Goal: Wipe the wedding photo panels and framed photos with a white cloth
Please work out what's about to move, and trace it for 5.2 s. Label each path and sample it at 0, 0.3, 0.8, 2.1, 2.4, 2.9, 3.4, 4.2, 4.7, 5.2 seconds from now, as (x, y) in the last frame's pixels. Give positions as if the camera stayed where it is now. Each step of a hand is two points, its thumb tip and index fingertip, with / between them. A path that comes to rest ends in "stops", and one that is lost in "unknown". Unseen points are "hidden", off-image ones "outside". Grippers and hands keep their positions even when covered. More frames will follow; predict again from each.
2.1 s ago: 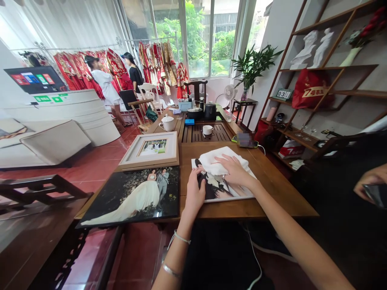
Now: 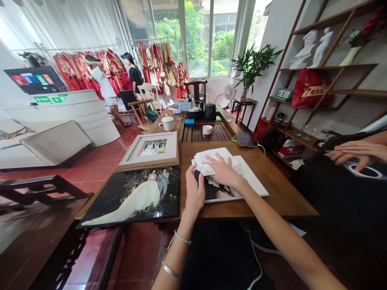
white cloth: (216, 162) (223, 184) (244, 186) (238, 163) (233, 156) (244, 187) (236, 159) (238, 166) (235, 192) (234, 162)
left hand: (200, 174)/(196, 166) (197, 174)/(193, 165) (201, 177)/(204, 170) (197, 183)/(203, 169) stops
right hand: (217, 177)/(202, 164) (228, 203)/(203, 187) (258, 207)/(230, 192) (236, 176)/(227, 163) (229, 166)/(222, 155) (259, 210)/(229, 191) (229, 173)/(223, 161) (237, 181)/(225, 167) (249, 215)/(219, 198) (232, 177)/(221, 164)

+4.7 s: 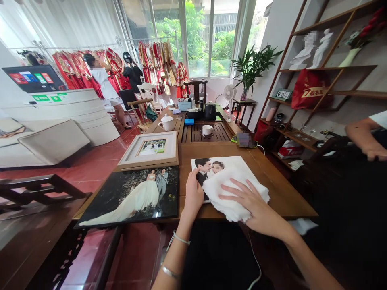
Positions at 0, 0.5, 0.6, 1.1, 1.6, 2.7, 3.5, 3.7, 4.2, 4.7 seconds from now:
white cloth: (235, 193) (234, 162) (230, 159) (242, 197) (229, 162) (226, 160) (229, 163) (220, 159) (222, 186) (246, 175)
left hand: (196, 182)/(201, 169) (196, 182)/(201, 169) (196, 182)/(201, 169) (196, 182)/(201, 169) (195, 182)/(200, 169) (195, 181)/(200, 169) (196, 181)/(200, 170) (196, 180)/(200, 170) (193, 174)/(192, 165) (200, 180)/(201, 168)
right hand: (248, 215)/(219, 198) (231, 178)/(221, 164) (227, 174)/(218, 162) (260, 220)/(226, 202) (224, 177)/(216, 163) (219, 174)/(213, 164) (228, 179)/(216, 168) (218, 173)/(207, 159) (234, 210)/(205, 196) (254, 193)/(233, 177)

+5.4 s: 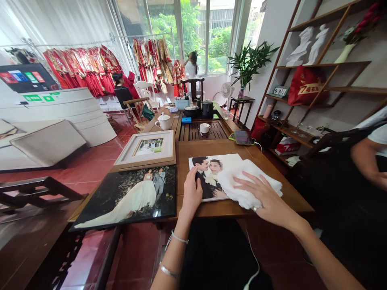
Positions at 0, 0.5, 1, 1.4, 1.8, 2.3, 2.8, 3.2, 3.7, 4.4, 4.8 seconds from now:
white cloth: (249, 184) (235, 162) (235, 176) (239, 180) (230, 156) (236, 183) (226, 157) (237, 185) (230, 157) (233, 177) (225, 160)
right hand: (259, 205)/(233, 189) (237, 175)/(224, 162) (245, 195)/(221, 179) (252, 200)/(224, 185) (230, 171)/(218, 159) (249, 205)/(221, 189) (227, 173)/(212, 160) (253, 207)/(222, 190) (231, 173)/(218, 160) (245, 198)/(221, 184) (225, 176)/(209, 162)

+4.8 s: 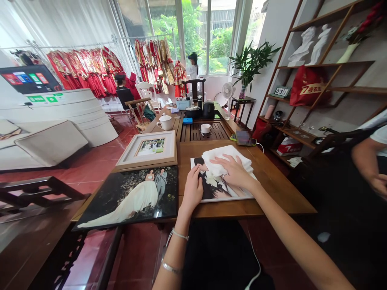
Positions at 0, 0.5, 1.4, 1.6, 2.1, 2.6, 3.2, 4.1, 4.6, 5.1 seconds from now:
white cloth: (226, 160) (235, 192) (227, 185) (237, 193) (238, 158) (235, 189) (234, 156) (239, 166) (235, 173) (240, 167)
right hand: (227, 176)/(211, 162) (245, 214)/(219, 196) (237, 209)/(206, 193) (256, 220)/(219, 201) (231, 170)/(222, 157) (249, 211)/(217, 192) (228, 168)/(220, 157) (238, 181)/(224, 167) (242, 193)/(218, 177) (240, 183)/(224, 169)

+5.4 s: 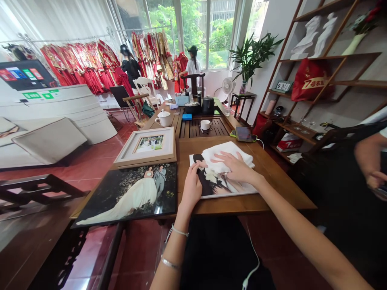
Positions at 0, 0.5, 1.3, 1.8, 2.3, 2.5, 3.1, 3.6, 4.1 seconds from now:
white cloth: (227, 157) (237, 176) (226, 186) (242, 159) (247, 177) (251, 182) (233, 154) (243, 180) (231, 155)
left hand: (196, 176)/(202, 164) (196, 175)/(202, 163) (195, 168)/(200, 162) (197, 173)/(201, 164) stops
right hand: (226, 173)/(210, 161) (248, 198)/(220, 180) (239, 212)/(206, 198) (241, 173)/(227, 160) (253, 198)/(227, 181) (261, 208)/(230, 187) (224, 167)/(220, 154) (241, 199)/(227, 183) (222, 166)/(219, 155)

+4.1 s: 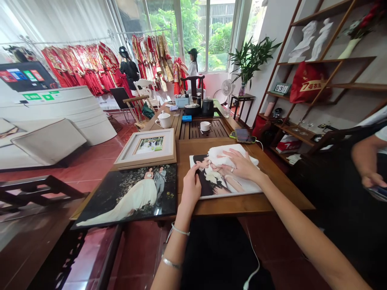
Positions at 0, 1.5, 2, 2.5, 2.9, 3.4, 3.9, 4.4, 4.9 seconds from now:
white cloth: (231, 156) (229, 173) (242, 172) (220, 158) (240, 190) (221, 156) (221, 177) (245, 170) (237, 173)
right hand: (222, 167)/(219, 157) (235, 190)/(216, 177) (244, 188)/(229, 173) (220, 172)/(209, 161) (258, 208)/(227, 196) (221, 171)/(211, 161) (232, 196)/(207, 184) (252, 187)/(231, 175) (244, 191)/(221, 174)

